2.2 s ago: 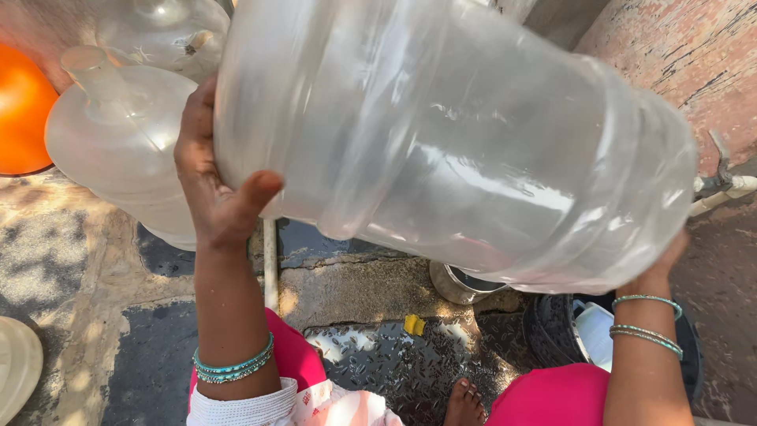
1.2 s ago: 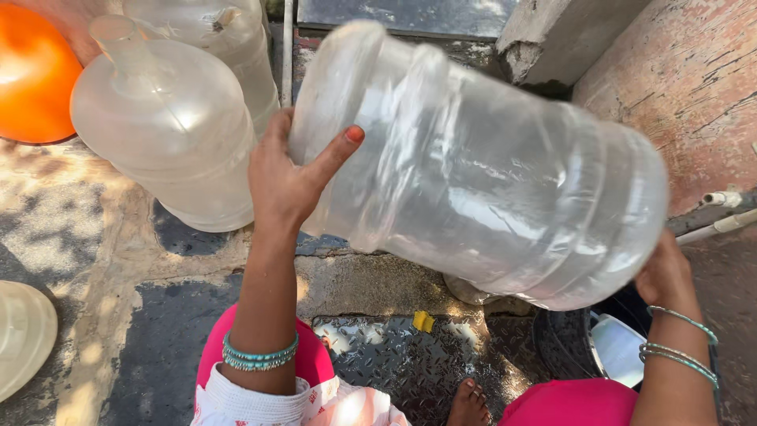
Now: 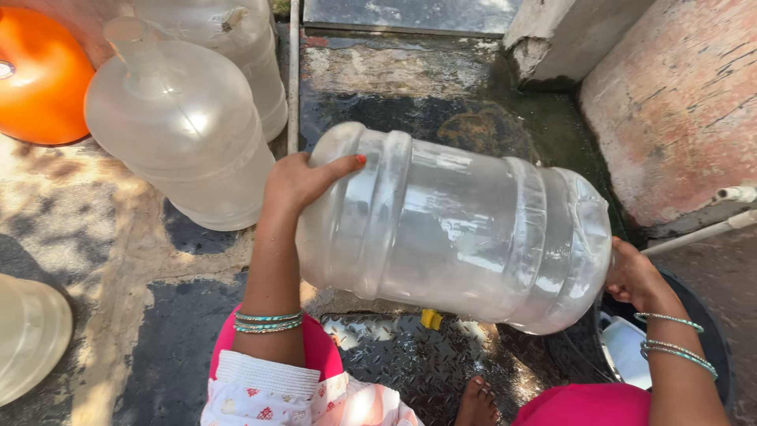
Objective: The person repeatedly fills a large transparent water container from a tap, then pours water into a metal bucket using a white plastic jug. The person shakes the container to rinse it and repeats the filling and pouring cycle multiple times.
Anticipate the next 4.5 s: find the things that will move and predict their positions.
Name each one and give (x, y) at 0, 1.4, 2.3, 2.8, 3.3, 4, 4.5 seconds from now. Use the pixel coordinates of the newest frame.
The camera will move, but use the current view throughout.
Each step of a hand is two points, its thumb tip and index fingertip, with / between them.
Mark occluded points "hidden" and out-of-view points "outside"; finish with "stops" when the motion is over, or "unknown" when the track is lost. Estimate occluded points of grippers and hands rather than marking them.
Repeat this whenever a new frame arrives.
large transparent water container: (452, 227) (513, 158) (509, 135) (467, 201) (448, 172) (499, 137) (453, 211)
left hand: (357, 164)/(316, 165) (373, 163)/(338, 108) (355, 182)/(305, 91) (356, 167)/(320, 145) (345, 137)/(277, 110) (343, 168)/(268, 70) (353, 157)/(308, 148)
right hand: (619, 238)/(601, 255) (701, 221)/(674, 204) (722, 219)/(670, 200) (654, 224)/(627, 235) (629, 221)/(598, 222) (730, 219)/(709, 186) (640, 229)/(620, 239)

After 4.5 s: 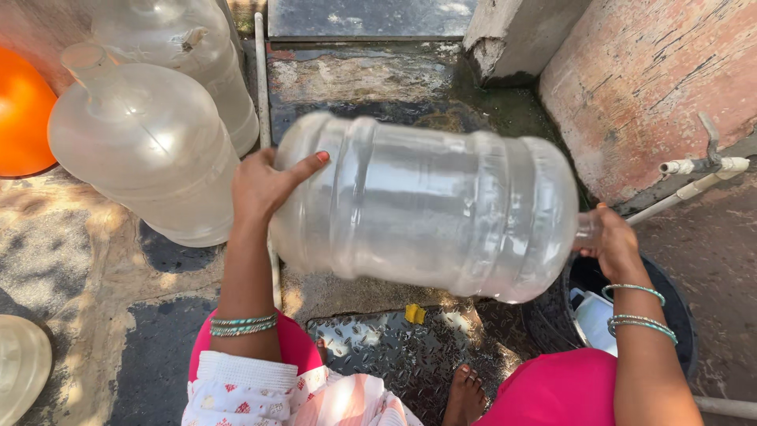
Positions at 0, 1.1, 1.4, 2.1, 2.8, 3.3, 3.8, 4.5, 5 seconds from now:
large transparent water container: (426, 207) (425, 66) (573, 59) (510, 65) (506, 63) (443, 44) (629, 55) (547, 42) (551, 3)
left hand: (322, 163)/(278, 157) (265, 45)/outside unknown
right hand: (602, 208)/(586, 220) (599, 202)/(593, 189) (490, 183)/(496, 172) (465, 176)/(485, 168) (469, 182)/(480, 164) (473, 164)/(445, 150) (496, 159)/(477, 140) (496, 163)/(480, 144) (470, 157)/(453, 146)

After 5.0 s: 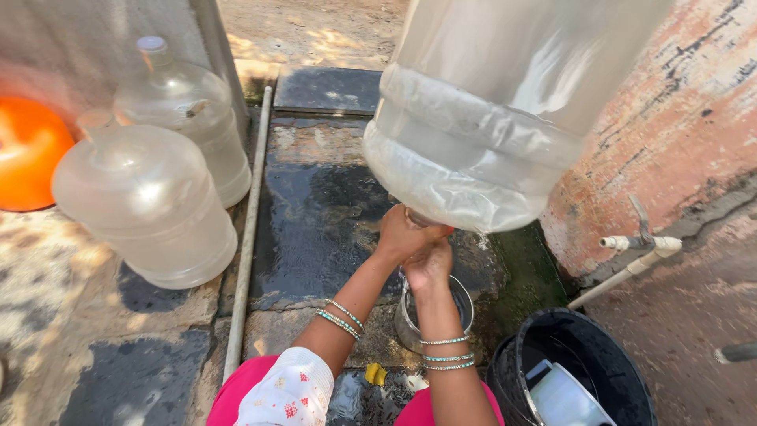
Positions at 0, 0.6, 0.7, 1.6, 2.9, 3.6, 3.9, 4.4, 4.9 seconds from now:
large transparent water container: (503, 101) (471, 111) (469, 103) (264, 95) (517, 167) (343, 105) (473, 111) (419, 134) (471, 131)
left hand: (444, 232)/(428, 209) (396, 213)/(394, 193) (397, 218)/(395, 197) (220, 156)/(244, 131) (256, 159)/(309, 145) (269, 156)/(298, 137) (302, 149)/(327, 127) (265, 157)/(303, 142) (290, 169)/(325, 160)
right hand: (440, 223)/(425, 213) (415, 236)/(418, 228) (404, 243)/(410, 230) (390, 242)/(412, 212) (391, 254)/(413, 232) (401, 239)/(413, 224) (407, 222)/(414, 208) (420, 240)/(425, 223) (419, 257)/(429, 238)

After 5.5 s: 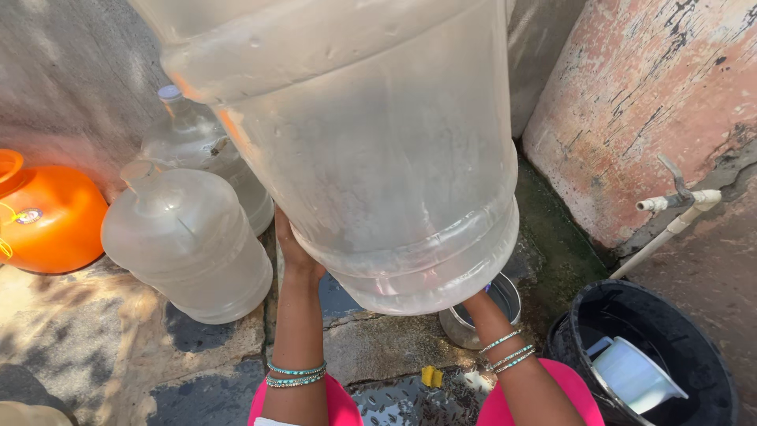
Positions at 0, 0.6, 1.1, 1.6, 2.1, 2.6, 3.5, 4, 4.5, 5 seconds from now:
large transparent water container: (367, 136) (584, 89) (294, 121) (543, 105) (301, 141) (557, 143) (544, 137) (299, 163) (557, 148) (295, 171)
left hand: (278, 199)/(307, 174) (368, 195)/(375, 163) (285, 212)/(316, 185) (323, 190)/(351, 170) (244, 208)/(272, 167) (345, 194)/(339, 155) (291, 197)/(315, 172) (226, 217)/(248, 175) (239, 210)/(330, 156) (215, 213)/(255, 169)
right hand: (426, 258)/(433, 233) (471, 240)/(476, 217) (440, 253)/(447, 229) (455, 253)/(464, 229) (436, 247)/(457, 217) (444, 248)/(463, 221) (443, 257)/(455, 236) (428, 258)/(457, 224) (443, 243)/(469, 219) (425, 262)/(443, 233)

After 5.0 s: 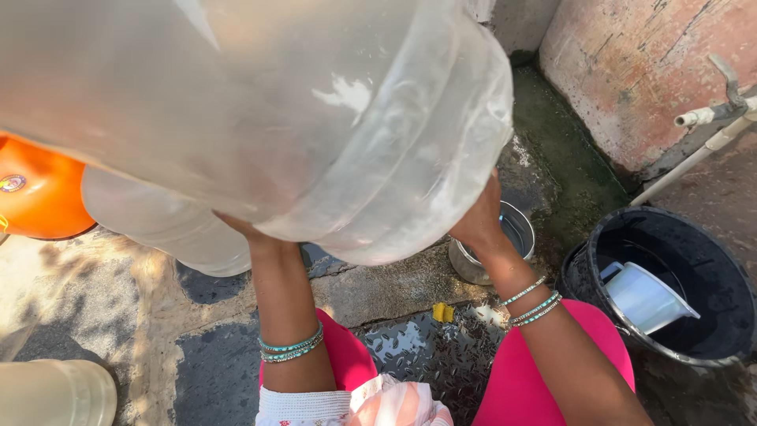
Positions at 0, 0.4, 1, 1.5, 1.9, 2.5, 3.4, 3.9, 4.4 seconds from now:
large transparent water container: (278, 106) (556, 66) (274, 59) (588, 35) (275, 76) (555, 62) (492, 0) (471, 32) (492, 47)
left hand: (192, 163)/(232, 108) (266, 139)/(310, 92) (215, 166)/(245, 112) (291, 134)/(322, 105) (218, 156)/(249, 113) (285, 132)/(312, 102) (351, 147)/(388, 138) (392, 172)/(417, 166) (400, 174)/(421, 170)
right hand: (432, 199)/(450, 166) (442, 200)/(450, 172) (444, 182)/(463, 143) (463, 181)/(482, 149) (442, 194)/(462, 158) (448, 190)/(463, 159) (421, 178)/(429, 154) (414, 177)/(422, 160) (407, 186)/(416, 173)

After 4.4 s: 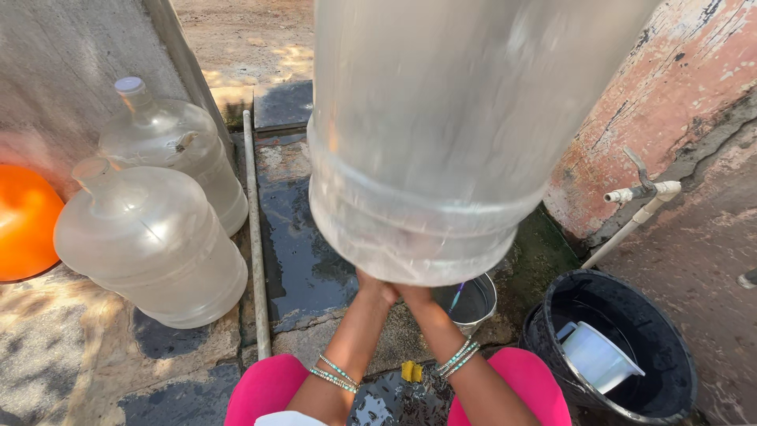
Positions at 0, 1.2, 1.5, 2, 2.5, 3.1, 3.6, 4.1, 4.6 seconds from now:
large transparent water container: (455, 130) (398, 121) (391, 131) (334, 135) (439, 144) (392, 123) (445, 131) (423, 154) (429, 140)
left hand: (374, 233)/(394, 230) (369, 241)/(383, 234) (371, 226)/(387, 219) (372, 221)/(393, 215) (377, 239)/(398, 234) (376, 237)/(387, 229) (382, 238)/(404, 236) (381, 238)/(399, 235) (351, 232)/(369, 223)
right hand: (380, 244)/(389, 233) (379, 237)/(392, 222) (383, 244)/(395, 230) (358, 237)/(370, 220) (396, 241)/(410, 227) (382, 243)/(395, 226) (397, 239)/(411, 222) (398, 247)/(411, 231) (411, 250)/(425, 225)

